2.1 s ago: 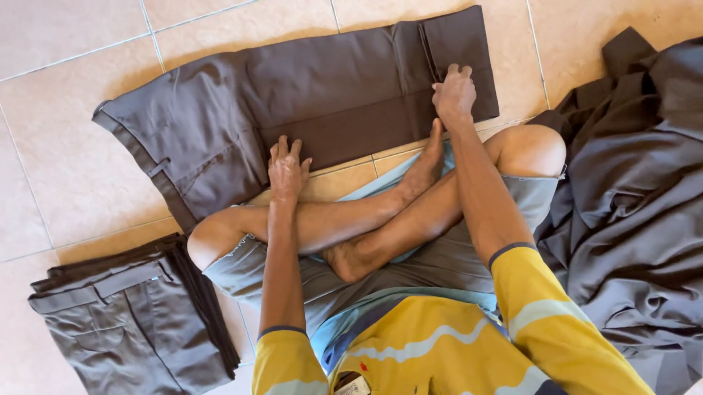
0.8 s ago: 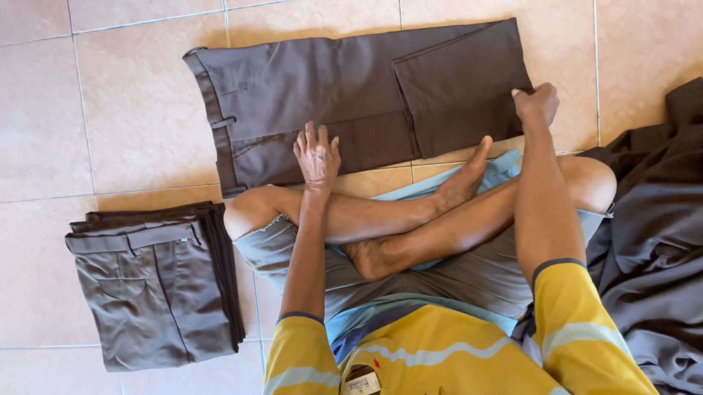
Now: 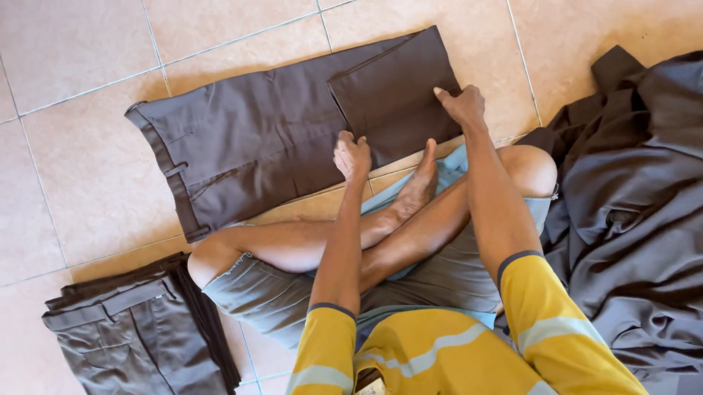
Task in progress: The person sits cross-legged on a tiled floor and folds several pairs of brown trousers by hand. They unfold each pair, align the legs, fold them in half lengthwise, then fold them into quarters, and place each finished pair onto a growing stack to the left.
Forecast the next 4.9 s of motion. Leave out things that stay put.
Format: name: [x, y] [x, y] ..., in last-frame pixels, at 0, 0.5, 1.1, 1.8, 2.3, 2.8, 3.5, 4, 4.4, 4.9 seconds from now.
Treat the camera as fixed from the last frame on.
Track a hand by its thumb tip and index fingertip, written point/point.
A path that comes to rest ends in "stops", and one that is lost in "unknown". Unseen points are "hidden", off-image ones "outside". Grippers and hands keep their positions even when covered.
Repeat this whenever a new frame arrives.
brown trousers: [297, 126] [292, 128] [292, 132] [275, 138] [300, 132] [313, 129] [314, 124] [308, 117] [303, 111] [320, 116]
left hand: [363, 139]/[352, 138] [308, 151]/[300, 147] [304, 156]/[290, 146] [362, 185]/[343, 167] [364, 171]/[366, 166] [310, 178]/[286, 162] [265, 139]/[243, 133] unknown
right hand: [434, 92]/[461, 94] [427, 94]/[437, 97] [424, 92]/[432, 90] [231, 101]/[232, 102] [363, 143]/[376, 142] [321, 164]/[328, 133] [358, 147]/[372, 111] [348, 158]/[373, 118] [350, 160]/[376, 121] [372, 142]/[381, 146]

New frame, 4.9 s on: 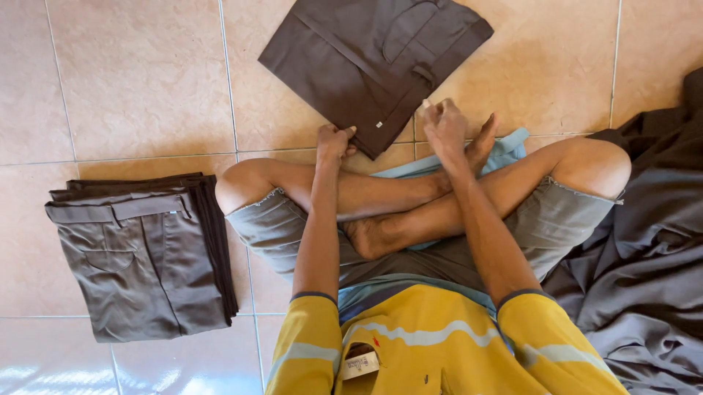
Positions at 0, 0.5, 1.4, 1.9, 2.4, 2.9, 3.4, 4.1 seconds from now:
brown trousers: [376, 64] [403, 57] [408, 58] [404, 58] [403, 58] [353, 61] [365, 66] [367, 65]
left hand: [354, 129]/[346, 130] [333, 117]/[328, 120] [352, 124]/[348, 127] [303, 106]/[312, 108] [352, 122]/[345, 123] [348, 104]/[323, 88] [367, 102]/[321, 74] [369, 97]/[322, 70]
right hand: [428, 106]/[435, 112] [449, 94]/[478, 74] [415, 125]/[422, 100] [413, 158]/[410, 155] [402, 149]/[401, 149] [431, 95]/[450, 87] [391, 102]/[421, 64] [392, 98]/[421, 63]

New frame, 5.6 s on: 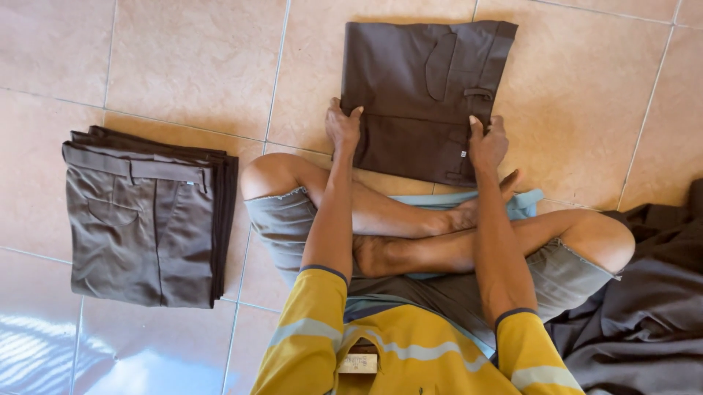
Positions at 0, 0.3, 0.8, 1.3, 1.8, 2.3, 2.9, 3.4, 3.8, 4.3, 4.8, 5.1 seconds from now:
brown trousers: [423, 101] [423, 104] [316, 95] [53, 242] [122, 238] [126, 233] [150, 216] stops
left hand: [360, 107]/[341, 101] [360, 114]/[346, 106] [223, 160]/[216, 174] [14, 346]/[24, 354] [137, 292]/[150, 301] [154, 286]/[137, 305] [160, 249]/[118, 268] [384, 188]/[349, 148] [665, 285]/outside outside outside [619, 358]/[659, 346]
right hand: [471, 115]/[489, 119] [481, 109]/[492, 111] [390, 63]/[399, 68] [52, 159]/[67, 147] [162, 201]/[135, 181] [167, 196]/[146, 182] [215, 141]/[212, 94] [527, 193]/[599, 175] [671, 313]/outside [597, 379]/outside [548, 340]/[563, 350] [536, 347]/[550, 354]

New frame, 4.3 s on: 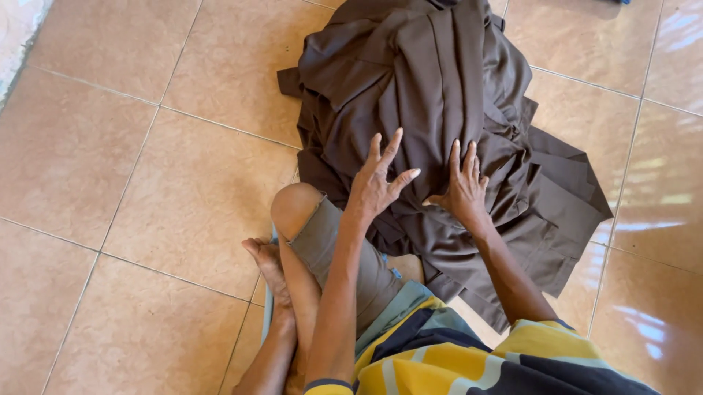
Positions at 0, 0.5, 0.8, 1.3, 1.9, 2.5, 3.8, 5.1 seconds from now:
brown trousers: [434, 110] [459, 137] [450, 162] [399, 175] [200, 209] [162, 314] [148, 353] [170, 346]
left hand: [419, 173]/[399, 130] [432, 174]/[389, 142] [392, 205]/[386, 168] [338, 193]/[342, 161] [131, 315]/[102, 310] [185, 382]/outside [159, 363]/[137, 367] [184, 346]/[178, 350]
right hand: [426, 206]/[456, 140] [402, 228]/[409, 218] [380, 273]/[392, 255] [397, 217]/[417, 159] [224, 183]/[220, 166] [216, 324]/[208, 324] [240, 342]/[225, 341] [202, 288]/[211, 275]

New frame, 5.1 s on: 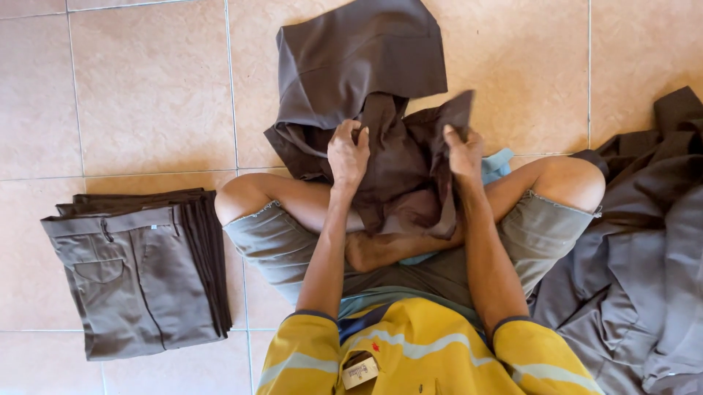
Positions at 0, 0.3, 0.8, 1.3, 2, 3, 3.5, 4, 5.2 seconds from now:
brown trousers: [373, 121] [363, 123] [383, 125] [327, 107] [383, 119] [392, 101] [371, 105] [341, 109] [385, 91]
left hand: [368, 131]/[363, 127] [417, 188]/[416, 191] [357, 126]/[354, 119] [364, 168]/[350, 163] [382, 159]/[364, 153] [391, 134]/[365, 114] [429, 98]/[429, 83] [235, 95]/[245, 105] [433, 102]/[442, 96]
right hand: [439, 126]/[443, 125] [396, 157]/[408, 141] [407, 138]/[407, 137] [462, 130]/[449, 100] [460, 109]/[494, 98] [468, 96]/[472, 91] [454, 118]/[450, 92] [407, 199]/[416, 165] [444, 121]/[442, 106]

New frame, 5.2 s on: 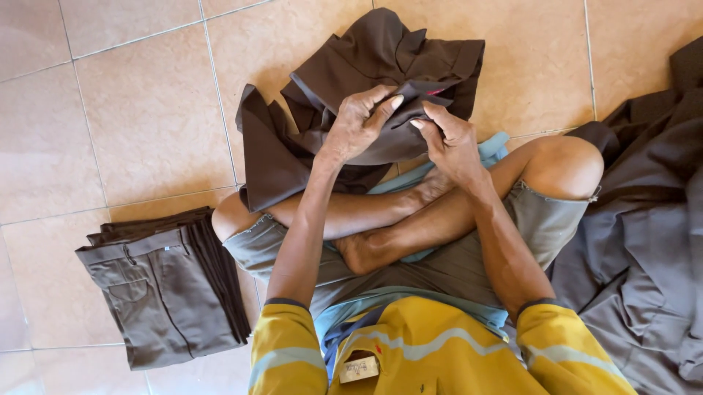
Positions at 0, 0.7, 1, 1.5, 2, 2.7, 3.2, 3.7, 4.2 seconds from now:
brown trousers: [351, 99] [340, 99] [356, 75] [382, 57] [385, 53] [377, 55] [369, 63] [369, 69] [388, 76]
left hand: [401, 103]/[410, 96] [403, 113]/[397, 104] [275, 70]/[268, 72] [240, 140]/[228, 150] [235, 152]/[230, 158] [227, 147]/[228, 156] [230, 150]/[230, 149] stops
right hand: [417, 120]/[412, 105] [313, 174]/[306, 139] [402, 118]/[400, 110] [397, 135]/[411, 106] [415, 105]/[410, 95] [433, 84]/[437, 76] [445, 72]/[446, 60] [405, 97]/[405, 87] [543, 79]/[552, 63]

